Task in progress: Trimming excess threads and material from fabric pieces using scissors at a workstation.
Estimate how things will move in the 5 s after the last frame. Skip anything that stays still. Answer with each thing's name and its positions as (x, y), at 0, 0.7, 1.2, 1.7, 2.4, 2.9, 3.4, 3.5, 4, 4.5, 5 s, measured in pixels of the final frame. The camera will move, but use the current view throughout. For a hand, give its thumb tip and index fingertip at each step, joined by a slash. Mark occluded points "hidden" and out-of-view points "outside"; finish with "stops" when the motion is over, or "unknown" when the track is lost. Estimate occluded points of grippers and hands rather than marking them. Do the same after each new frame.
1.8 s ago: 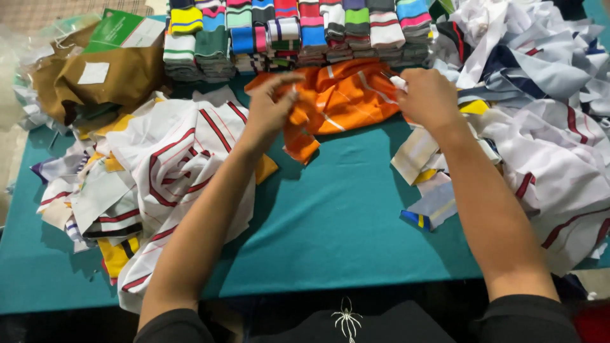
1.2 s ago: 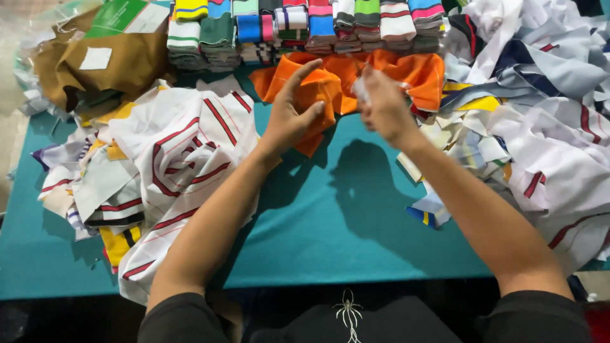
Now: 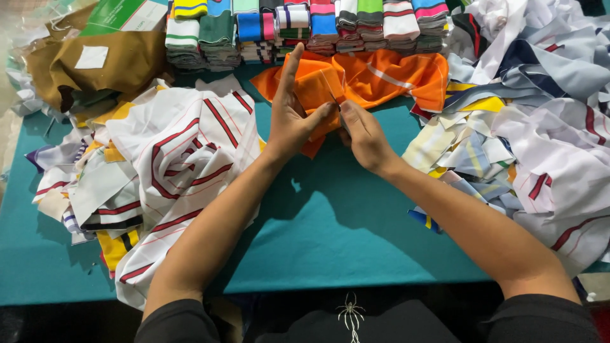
orange fabric with white stripes: (349, 84) (350, 83) (351, 83) (353, 83) (353, 82) (354, 82) (355, 81) (355, 82) (346, 85) (357, 67) (356, 105)
white-handled thread snips: (341, 111) (343, 113) (345, 111) (346, 110) (348, 109) (348, 108) (349, 106) (349, 106) (375, 84) (459, 42) (396, 84)
left hand: (331, 102)/(298, 49) (334, 104)/(296, 49) (338, 108)/(302, 50) (341, 112)/(307, 52) (344, 117)/(314, 55) (345, 120)/(317, 57) (346, 124)/(323, 59) (346, 125)/(324, 59) (302, 81)/(305, 62) (292, 76)/(281, 34) (312, 102)/(328, 77)
right hand: (344, 104)/(346, 127) (345, 103)/(350, 126) (347, 102)/(348, 124) (348, 100)/(351, 123) (349, 96)/(353, 124) (351, 96)/(356, 123) (349, 95)/(341, 119) (349, 94)/(345, 120) (355, 95)/(366, 77) (444, 50)/(454, 57) (384, 103)/(390, 91)

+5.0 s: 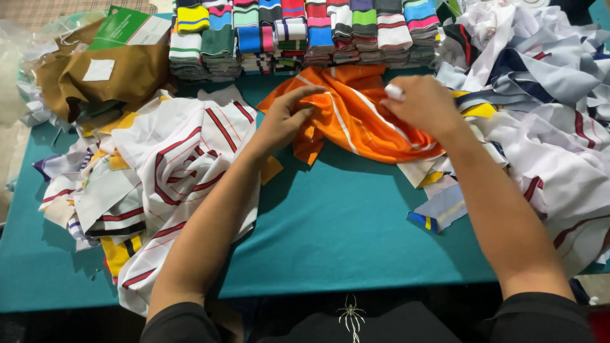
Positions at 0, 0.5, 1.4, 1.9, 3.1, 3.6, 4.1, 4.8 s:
orange fabric with white stripes: (355, 112) (365, 100) stops
white-handled thread snips: (394, 91) (433, 53) (342, 120) (342, 119) (340, 118) (342, 117) stops
left hand: (311, 110)/(327, 86) (313, 104)/(310, 67) (329, 114)/(305, 60) (332, 115)/(306, 62) (333, 118)/(305, 63) (338, 122)/(311, 64) (337, 122)/(308, 63) (340, 129)/(317, 65)
right hand: (382, 110)/(387, 98) (407, 54)/(423, 49) (344, 106)/(340, 132) (344, 108)/(345, 136) (341, 107)/(343, 131) (344, 106)/(341, 130) (342, 107)/(344, 133) (345, 104)/(346, 129)

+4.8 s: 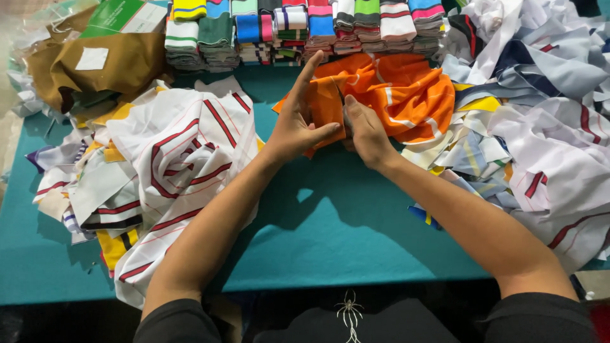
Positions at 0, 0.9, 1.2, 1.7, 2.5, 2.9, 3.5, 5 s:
orange fabric with white stripes: (372, 92) (363, 84) (359, 98) (374, 84) (368, 92) stops
white-handled thread snips: (345, 109) (364, 98) (393, 81) (356, 107) (339, 123) (339, 117) (338, 115) (341, 110)
left hand: (341, 123)/(318, 56) (302, 84)/(309, 65) (291, 83)/(286, 48) (301, 91)/(302, 74) (322, 99)/(302, 53) (328, 107)/(310, 57) (329, 107)/(310, 57) (336, 117)/(314, 57)
right hand: (347, 97)/(346, 123) (349, 99)/(357, 89) (393, 85)/(398, 88) (358, 84)/(352, 116) (337, 103)/(333, 132) (340, 101)/(337, 130) (339, 103)/(338, 127) (343, 99)/(348, 124)

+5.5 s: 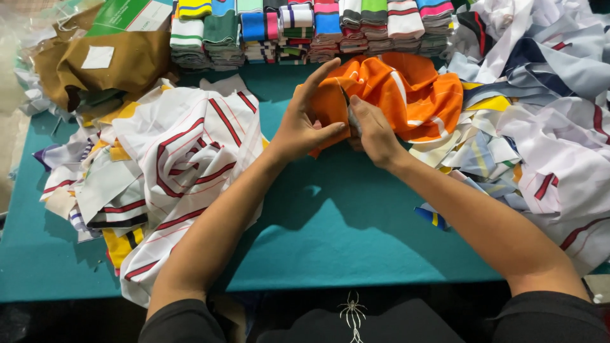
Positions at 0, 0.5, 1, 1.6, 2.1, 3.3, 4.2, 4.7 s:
orange fabric with white stripes: (381, 92) (380, 93) (378, 93) (381, 94) (379, 94) (380, 93) (379, 71) (363, 85)
white-handled thread snips: (351, 110) (349, 109) (343, 113) (346, 113) (345, 107) (346, 107) (449, 49) (381, 85)
left hand: (346, 121)/(335, 63) (347, 122)/(332, 63) (315, 90)/(309, 52) (327, 108)/(327, 59) (330, 106)/(322, 56) (337, 115)/(334, 66) (285, 73)/(296, 51) (293, 97)/(305, 65)
right hand: (351, 98)/(346, 121) (352, 95)/(358, 122) (345, 101)/(352, 124) (346, 102)/(346, 124) (347, 100)/(351, 123) (348, 101)/(350, 122) (443, 46)/(445, 29) (377, 94)/(385, 76)

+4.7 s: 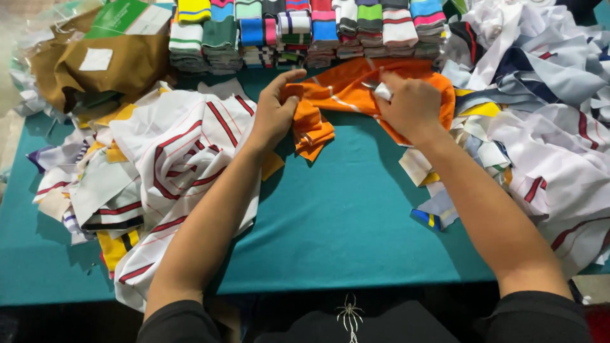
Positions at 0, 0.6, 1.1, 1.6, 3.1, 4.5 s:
orange fabric with white stripes: (362, 91) (386, 91) (373, 97) (377, 97) (385, 97) (384, 97)
white-handled thread snips: (379, 91) (354, 105) (343, 129) (346, 120) (350, 112) (347, 114)
left hand: (293, 100)/(305, 69) (322, 104)/(320, 71) (320, 103)/(306, 55) (332, 110)/(318, 59) (343, 123)/(330, 64) (328, 106)/(332, 71)
right hand: (376, 99)/(384, 82) (355, 91)/(358, 108) (340, 108)/(347, 142) (346, 101)/(343, 132) (350, 100)/(353, 126) (349, 94)/(347, 134)

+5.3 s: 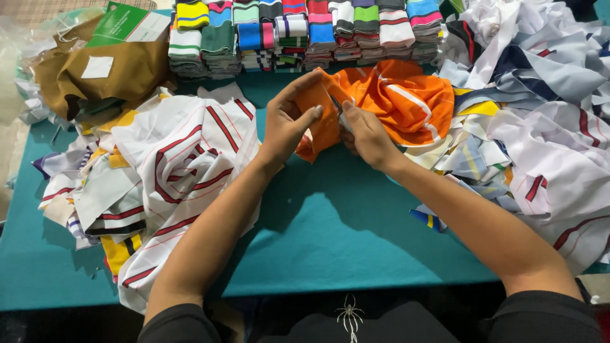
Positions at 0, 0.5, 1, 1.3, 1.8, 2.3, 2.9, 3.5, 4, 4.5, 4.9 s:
left hand: (320, 105)/(317, 69) (323, 104)/(316, 70) (340, 120)/(336, 76) (340, 122)/(336, 78) (342, 124)/(333, 73) (343, 127)/(333, 74) (343, 128)/(333, 74) (345, 131)/(337, 74) (344, 134)/(339, 77) (338, 121)/(323, 66) (309, 96)/(288, 65)
right hand: (344, 96)/(348, 136) (343, 95)/(345, 140) (347, 96)/(346, 140) (346, 95)/(347, 138) (349, 92)/(349, 135) (347, 94)/(350, 135) (350, 91)/(353, 133) (352, 96)/(345, 135) (356, 94)/(335, 126) (348, 102)/(336, 113) (329, 149)/(330, 143)

